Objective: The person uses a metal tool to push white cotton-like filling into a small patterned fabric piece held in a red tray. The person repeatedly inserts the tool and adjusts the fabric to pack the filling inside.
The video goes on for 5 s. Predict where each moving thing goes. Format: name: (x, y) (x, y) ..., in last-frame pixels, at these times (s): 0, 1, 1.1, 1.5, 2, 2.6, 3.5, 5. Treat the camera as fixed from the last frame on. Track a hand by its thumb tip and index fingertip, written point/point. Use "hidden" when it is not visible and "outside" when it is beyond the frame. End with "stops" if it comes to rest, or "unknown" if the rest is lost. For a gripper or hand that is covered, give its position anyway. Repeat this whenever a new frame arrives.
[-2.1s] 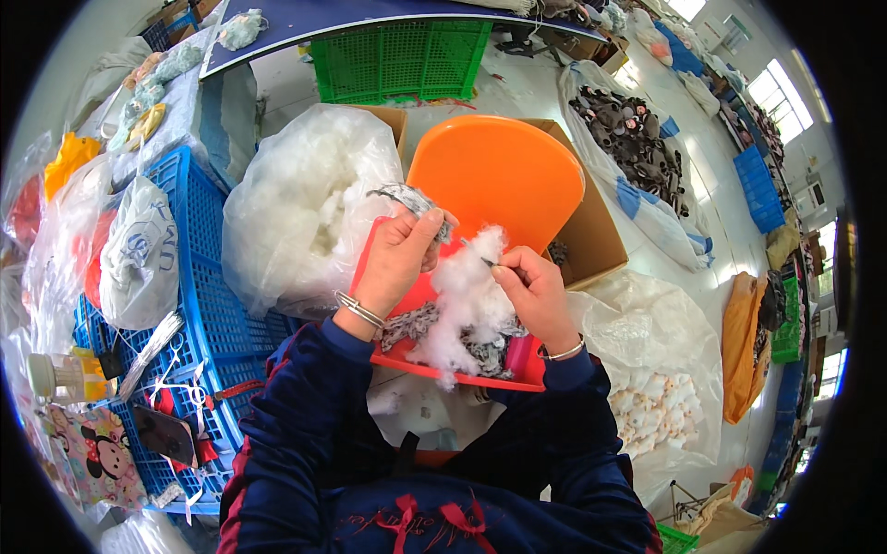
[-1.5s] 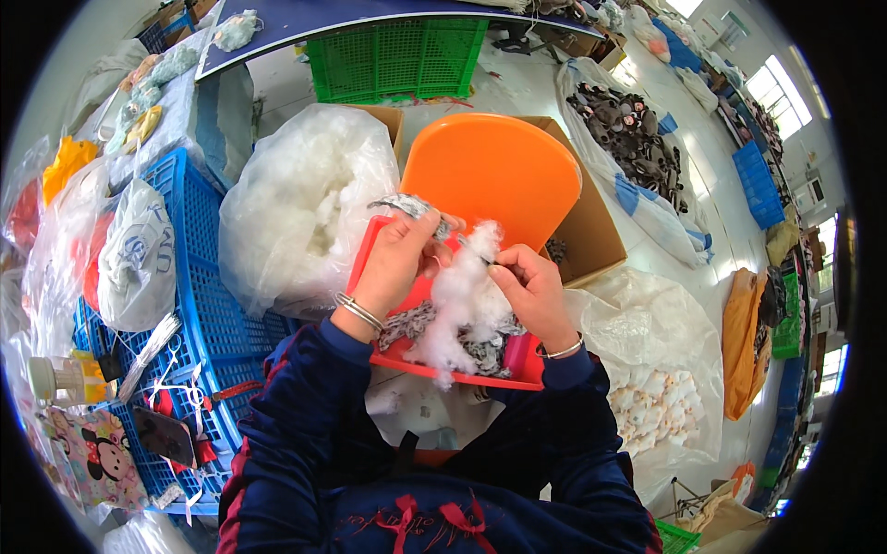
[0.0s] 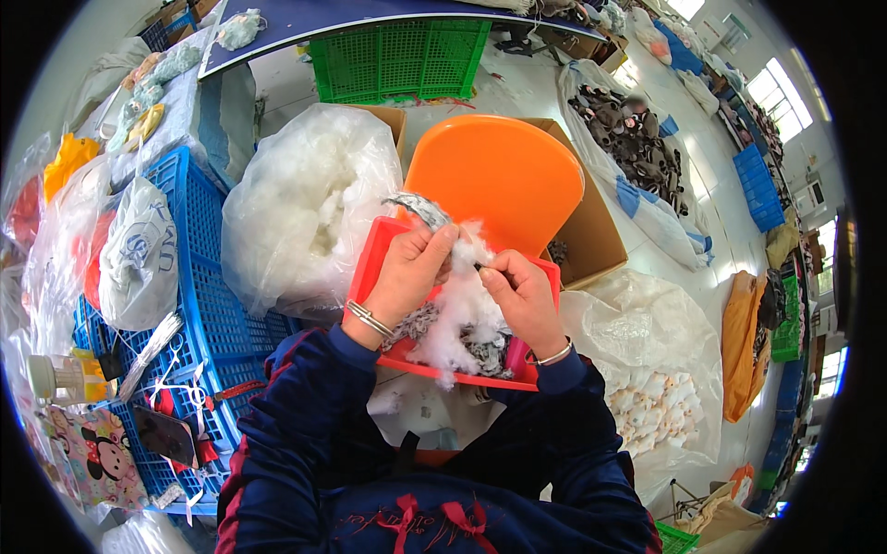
metal tweezers: (482, 269) (483, 265) (480, 265) (486, 272) (504, 257) (525, 239) (559, 223) (557, 219)
grey patterned fabric piece: (427, 212) (432, 222) (440, 228) (448, 237) (459, 246) (464, 257) (513, 260) (518, 251)
left hand: (448, 229)/(461, 247) (450, 227)/(454, 252) (457, 240)/(457, 265) (450, 236)/(453, 252) (474, 259)/(462, 283) (469, 273)/(469, 289) (478, 267)/(484, 294) (470, 262)/(470, 250)
right hand: (484, 274)/(489, 279) (489, 274)/(494, 279) (485, 277)/(491, 281) (486, 280)/(492, 283) (481, 276)/(485, 283) (499, 260)/(500, 269) (523, 242)/(525, 247) (523, 239)/(520, 252)

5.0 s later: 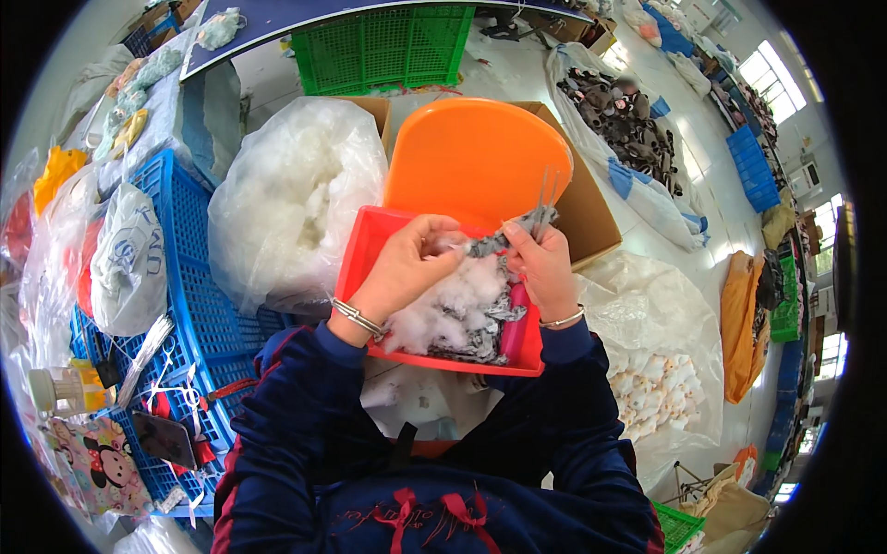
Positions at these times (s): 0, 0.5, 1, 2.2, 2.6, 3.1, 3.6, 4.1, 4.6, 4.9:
metal tweezers: (545, 201) (533, 205) (621, 194) (518, 249) (484, 257) (506, 216) (526, 210) (493, 223) (491, 226) (475, 247)
grey patterned fabric piece: (506, 235) (500, 239) (586, 201) hidden hidden hidden hidden hidden hidden hidden
grey patterned fabric piece: hidden hidden hidden (499, 261) (450, 243) (417, 220) (462, 239) (432, 223) (441, 222) (416, 209)
left hand: (456, 248)/(457, 236) (460, 258)/(456, 255) (448, 247)/(444, 238) (466, 283)/(467, 279) (445, 222)/(450, 230) (412, 204)/(421, 208) (435, 242)/(433, 219) (448, 237)/(454, 250) (455, 246)/(454, 260) (436, 226)/(439, 233)
right hand: (511, 223)/(508, 236) (500, 234)/(499, 239) (612, 202)/(616, 207) (515, 284)/(503, 278) (481, 294)/(478, 293) (486, 242)/(470, 234) (499, 234)/(495, 242) (485, 237)/(460, 252) (470, 250)/(472, 249) (491, 264)/(490, 261)

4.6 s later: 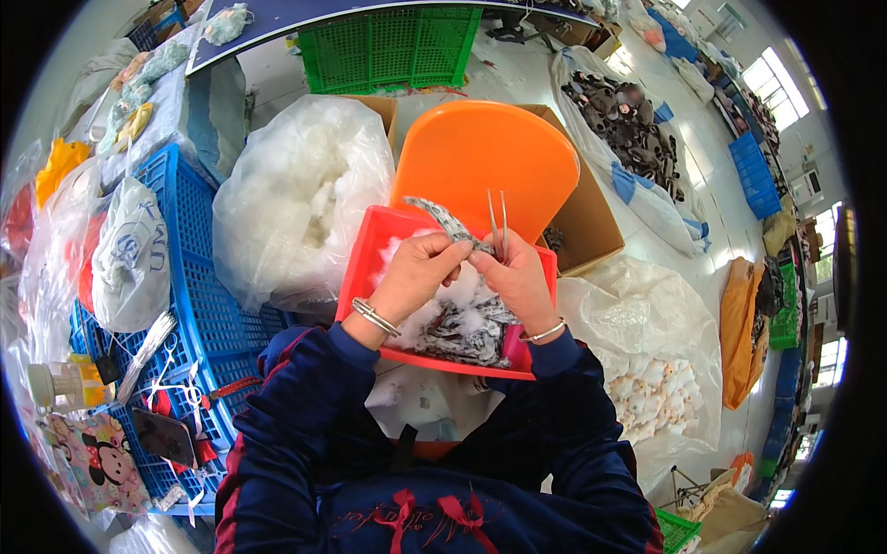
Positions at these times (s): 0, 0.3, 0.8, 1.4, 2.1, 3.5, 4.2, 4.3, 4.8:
metal tweezers: (499, 229) (482, 250) (479, 251) (481, 253) (480, 257) (472, 255) (458, 251) (451, 248) (458, 248)
grey patterned fabric piece: (449, 224) (425, 211) (418, 207) (421, 206) (430, 215) (428, 209) (434, 200) (432, 201) (424, 194)
left hand: (463, 248)/(461, 262) (445, 228)/(447, 235) (440, 224)/(444, 229) (441, 233)/(443, 242) (446, 241)/(429, 255) (444, 237)/(432, 257) (433, 212)/(449, 229) (424, 209)/(447, 224) (441, 220)/(455, 235)
right hand: (477, 252)/(479, 251) (498, 267)/(496, 264) (497, 268)/(498, 265) (502, 268)/(505, 268) (503, 272)/(506, 271) (488, 270)/(492, 271) (466, 271)/(472, 271) stops

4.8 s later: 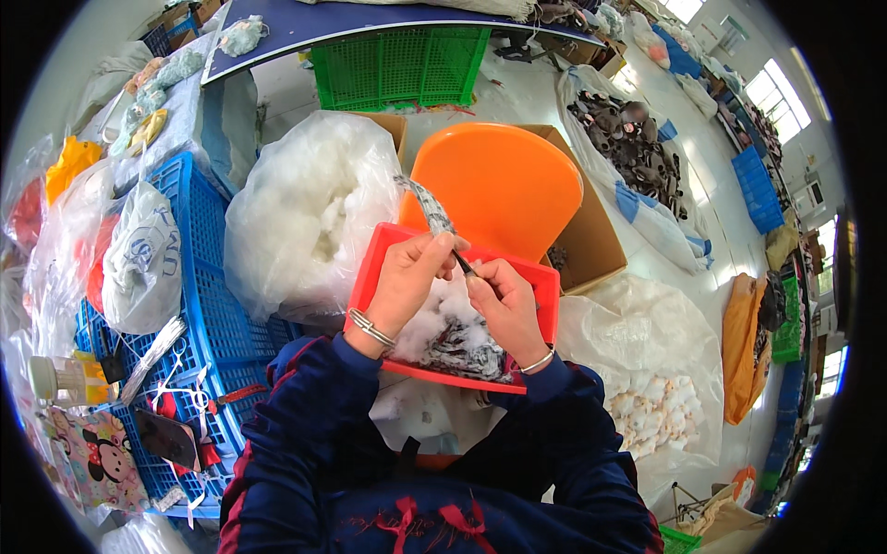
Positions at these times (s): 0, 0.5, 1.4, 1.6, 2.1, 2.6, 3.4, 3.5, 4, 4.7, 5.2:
metal tweezers: (464, 265) (465, 264) (502, 248) (482, 275) (487, 266) (474, 270) (484, 264) (482, 264) (480, 273) (485, 273) hidden
grey patterned fabric piece: (432, 212) (433, 215) (433, 244) (429, 229) (416, 216) (427, 218) (398, 211) (401, 213) (407, 212) (441, 235) (447, 247)
clump of white filling: (442, 307) (442, 307) (442, 307) (442, 307) (434, 289) (441, 292) (440, 280) (440, 282) (442, 285) (460, 296) (457, 295)
left hand: (448, 238)/(461, 252) (457, 241)/(464, 257) (439, 277)/(436, 289) (442, 259)/(448, 270) (431, 236)/(424, 259) (450, 245)/(441, 272) (419, 216)/(423, 238) (424, 222)/(425, 245) (427, 223)/(429, 255) (464, 258)/(469, 266) (461, 254)/(461, 270)
right hand: (470, 283)/(473, 285) (470, 276)/(471, 280) (515, 272)/(512, 262) (500, 294)/(500, 282) (496, 281)/(503, 279) (480, 282)/(486, 283) (500, 283)/(503, 279) (497, 285)/(500, 279) (492, 287)/(493, 282) (478, 280)/(485, 283) (476, 283)/(483, 286)

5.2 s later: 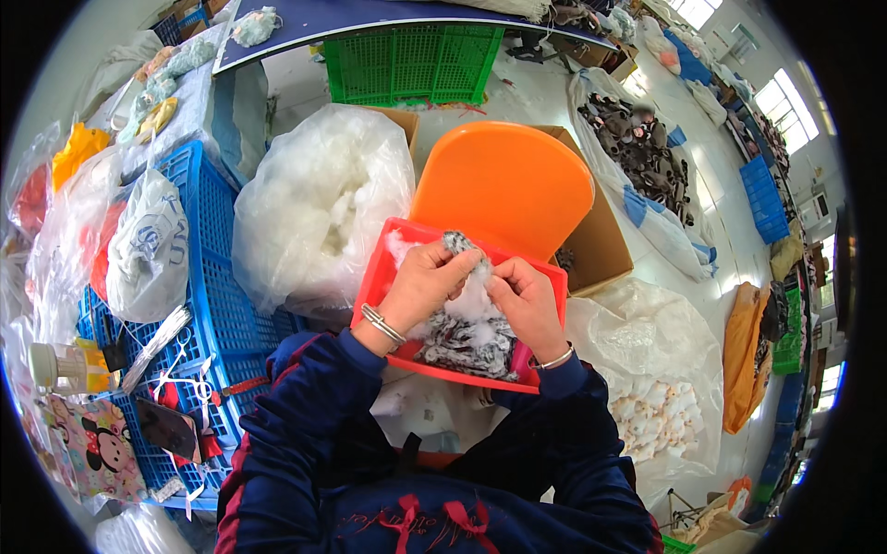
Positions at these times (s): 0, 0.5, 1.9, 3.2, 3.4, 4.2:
metal tweezers: hidden hidden (575, 221) hidden hidden (543, 245)
grey patterned fabric piece: (459, 245) (462, 250) (530, 268) (582, 243) (635, 218) hidden
clump of white filling: (470, 294) (468, 297) (444, 273) stops
left hand: (473, 253)/(472, 269) (476, 254)/(478, 270) (484, 280)/(495, 299) (486, 287)/(488, 302) (480, 278)/(486, 284) (478, 280)/(484, 272)
right hand: (487, 282)/(493, 286) (481, 278)/(481, 282) (551, 235)/(547, 245) (601, 234)/(602, 247) (644, 222)/(644, 231) (527, 276)/(530, 282)

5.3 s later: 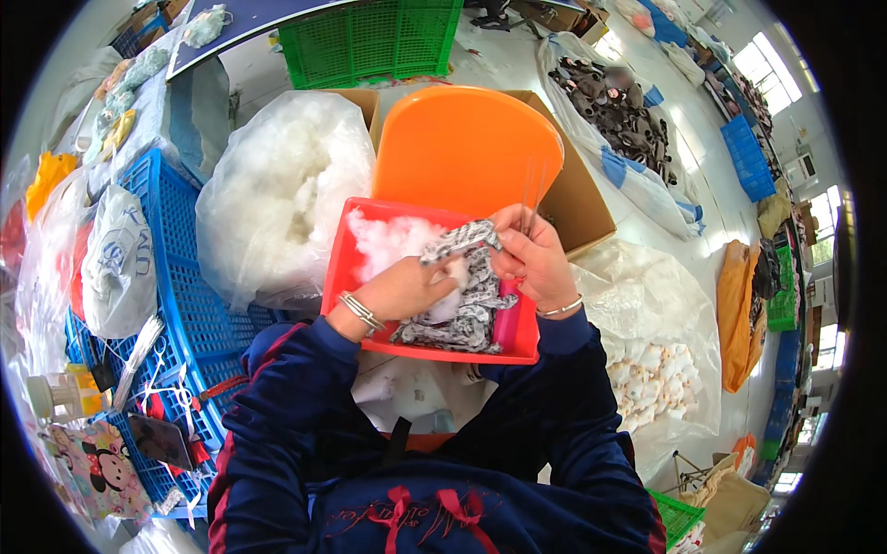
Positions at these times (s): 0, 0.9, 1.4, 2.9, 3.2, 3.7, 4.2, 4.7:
metal tweezers: (528, 205) (446, 240) (450, 240) (449, 246) (444, 249) (444, 237) (468, 226) (499, 220)
grey patterned fabric piece: (463, 240) (387, 202) (389, 203) (388, 199) (387, 210) (389, 190) (378, 190) (418, 237)
left hand: (446, 286)/(447, 267) (410, 226)/(426, 226) (412, 223)/(418, 228) (416, 233)/(406, 248) (431, 231)/(428, 255) (420, 212)/(416, 239) (405, 213)/(403, 231) (431, 270)/(431, 275)
right hand: (503, 232)/(499, 228) (469, 258)/(469, 252) (471, 254)/(479, 252) (466, 260)/(474, 257) (449, 260)/(454, 261) (454, 253)/(459, 253) (490, 247)/(489, 251) (479, 256)/(478, 252)

